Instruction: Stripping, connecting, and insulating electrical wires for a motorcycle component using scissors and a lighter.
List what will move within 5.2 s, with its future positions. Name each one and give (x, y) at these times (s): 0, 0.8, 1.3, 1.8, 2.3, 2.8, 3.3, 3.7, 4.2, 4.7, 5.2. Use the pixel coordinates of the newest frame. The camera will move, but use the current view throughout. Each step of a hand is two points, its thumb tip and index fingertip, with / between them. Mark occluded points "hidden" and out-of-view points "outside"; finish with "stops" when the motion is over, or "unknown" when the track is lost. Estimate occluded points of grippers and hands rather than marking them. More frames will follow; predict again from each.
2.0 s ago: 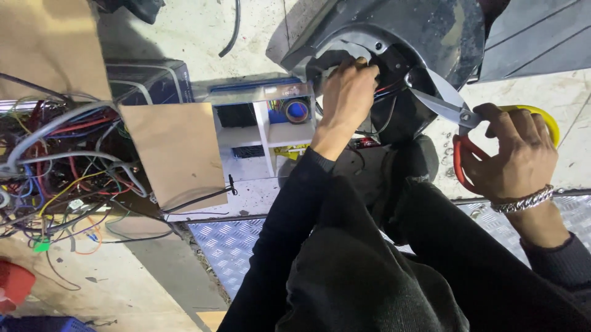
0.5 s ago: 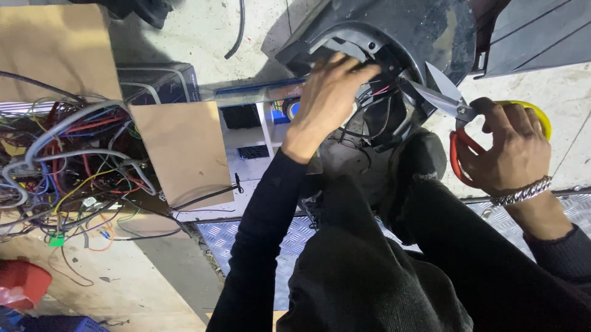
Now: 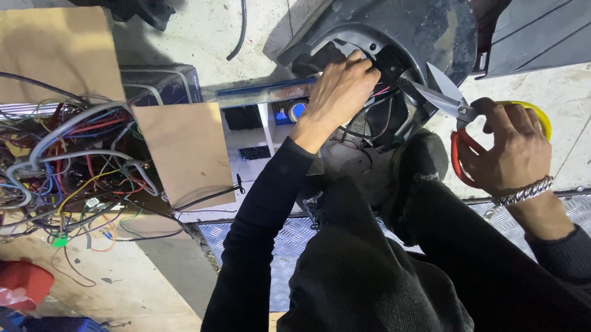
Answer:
scissors with red and yellow handles: (468, 114) (474, 132) (453, 145) (485, 139) (436, 167) (445, 177) (424, 176) (417, 179) (406, 188) (440, 179) (417, 182)
red and black wire with white connector: (367, 158) (367, 158) (367, 158) (360, 155) (390, 195) (391, 190) (385, 178) (341, 191) (365, 192) (378, 168) (372, 156)
left hand: (370, 81)/(365, 83) (365, 87)/(363, 71) (354, 171)/(348, 169) (351, 161)/(355, 150) (362, 189)/(376, 182) (398, 203)/(394, 184) (383, 184)/(378, 168) (362, 178)/(359, 162) (333, 148)/(338, 141) (354, 169)/(368, 150) (379, 169)/(379, 158)
right hand: (466, 133)/(477, 110) (461, 150)/(484, 128) (442, 156)/(458, 135) (461, 158)/(481, 137) (414, 188)/(421, 160) (400, 187)/(419, 153) (393, 191)/(416, 152) (399, 196)/(413, 160) (383, 208)/(390, 182) (398, 189)/(412, 161) (390, 191)/(402, 173)

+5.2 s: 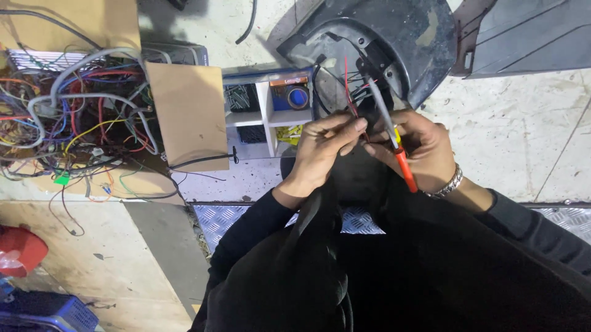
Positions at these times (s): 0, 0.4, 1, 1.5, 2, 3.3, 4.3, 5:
scissors with red and yellow handles: (393, 136) (394, 135) (391, 133) (379, 137) (381, 124) (386, 124) stops
red and black wire with white connector: (355, 113) (350, 114) (320, 133) (313, 141) (309, 134) (319, 106) (314, 122) (320, 137)
left hand: (361, 127)/(362, 120) (338, 89)/(341, 82) (336, 111)/(333, 104) (336, 120)/(336, 116) (327, 109)/(327, 109) (335, 109)/(334, 99) (340, 115)/(337, 106) (338, 117)/(337, 110)
right hand: (370, 147)/(380, 127) (370, 155)/(376, 131) (379, 155)/(381, 130) (367, 154)/(369, 139) (362, 133)/(371, 126) (367, 139)/(380, 104) (382, 137)/(389, 104) (378, 133)/(385, 105)

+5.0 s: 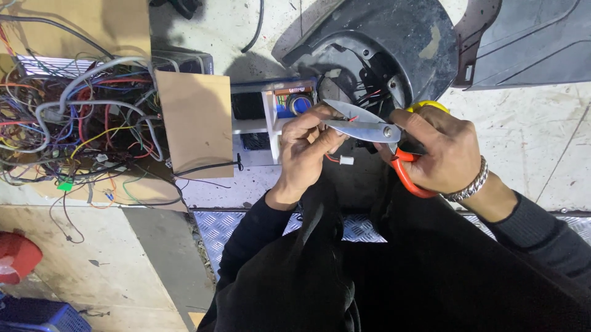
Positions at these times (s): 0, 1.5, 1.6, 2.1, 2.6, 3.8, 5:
scissors with red and yellow handles: (391, 135) (391, 141) (392, 140) (390, 140) (391, 143) (426, 115) (454, 88)
red and black wire with white connector: (327, 148) (323, 132) (322, 132) (327, 132) (333, 143) (342, 155) (384, 120)
left hand: (344, 128)/(343, 121) (343, 127)/(345, 124) (342, 127)/(344, 125) (355, 135)/(349, 123) (368, 134)/(321, 154) (342, 113)/(355, 116) (382, 126)/(379, 107)
right hand: (382, 144)/(390, 118) (380, 151)/(384, 128) (382, 151)/(389, 126) (385, 153)/(391, 131) (376, 152)/(386, 132) (379, 130)/(395, 112) (395, 111)/(425, 89)

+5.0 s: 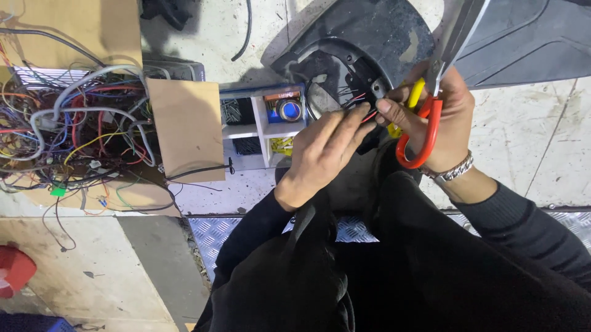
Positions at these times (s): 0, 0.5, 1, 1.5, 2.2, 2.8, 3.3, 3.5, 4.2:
scissors with red and yellow handles: (432, 83) (396, 123) (382, 139) (384, 124) (383, 130) (405, 114) (404, 113) (402, 113) (394, 123)
red and black wire with white connector: (368, 116) (326, 123) (313, 130) (322, 125) (335, 116) (325, 116) (328, 119) (324, 120) (331, 134)
left hand: (367, 123)/(362, 104) (333, 112)/(334, 108) (330, 120)/(332, 113) (321, 108)/(330, 114) (332, 109)/(337, 98) (331, 122)/(329, 106) (296, 108)/(302, 100) (294, 109)/(298, 102) (334, 134)/(323, 141)
right hand: (379, 107)/(405, 85) (380, 144)/(384, 125) (370, 151)/(377, 128) (377, 144)/(369, 129) (355, 158)/(354, 126) (365, 134)/(379, 106) (364, 140)/(378, 111) (364, 140)/(377, 112) (350, 137)/(365, 111)

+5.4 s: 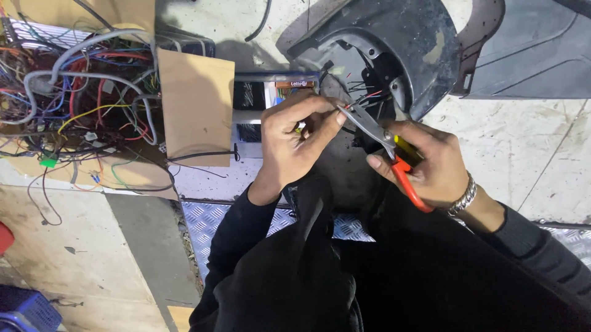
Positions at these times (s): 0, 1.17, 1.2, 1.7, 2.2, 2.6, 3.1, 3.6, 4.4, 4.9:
scissors with red and yellow handles: (389, 142) (393, 143) (393, 143) (398, 140) (398, 142) (399, 141) (399, 141) (394, 162) (460, 134) (446, 135)
red and black wire with white connector: (337, 109) (328, 111) (328, 111) (334, 117) (335, 127) (334, 130) (335, 139) (332, 157) (345, 142) (354, 135)
left hand: (343, 113)/(342, 108) (346, 123)/(340, 117) (347, 124)/(340, 118) (349, 129)/(344, 117) (345, 128)/(342, 120) (348, 129)/(345, 119) (349, 136)/(346, 128) (349, 134)/(350, 131) (334, 126)/(336, 118) (363, 148)/(364, 140)
right hand: (373, 158)/(382, 128) (380, 150)/(388, 127) (380, 150)/(389, 127) (390, 149)/(399, 124) (392, 153)/(399, 123) (392, 150)/(400, 123) (395, 143)/(402, 121) (376, 173)/(378, 170) (447, 151)/(468, 126) (382, 159)/(375, 137)

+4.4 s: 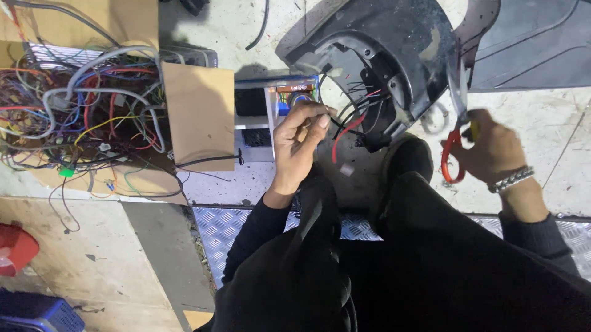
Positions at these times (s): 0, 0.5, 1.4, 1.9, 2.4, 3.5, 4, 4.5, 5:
scissors with red and yellow handles: (461, 124) (445, 125) stops
red and black wire with white connector: (339, 136) (349, 130) (359, 140) (360, 136) (361, 135) (369, 123) stops
left hand: (327, 122)/(329, 114) (359, 143)/(360, 134) (301, 123)/(303, 121) (266, 130)/(255, 119) (255, 98)/(251, 95) (346, 123)/(346, 113) (348, 125)/(346, 113) (352, 131)/(350, 118) (349, 131)/(349, 118)
right hand: (449, 143)/(469, 116) (380, 152)/(373, 133) (365, 161)/(361, 156) (366, 155)/(361, 151) (364, 160)/(361, 151) (364, 146)/(366, 140) (366, 145)/(366, 141) (368, 147)/(365, 143) (369, 142)/(367, 137)

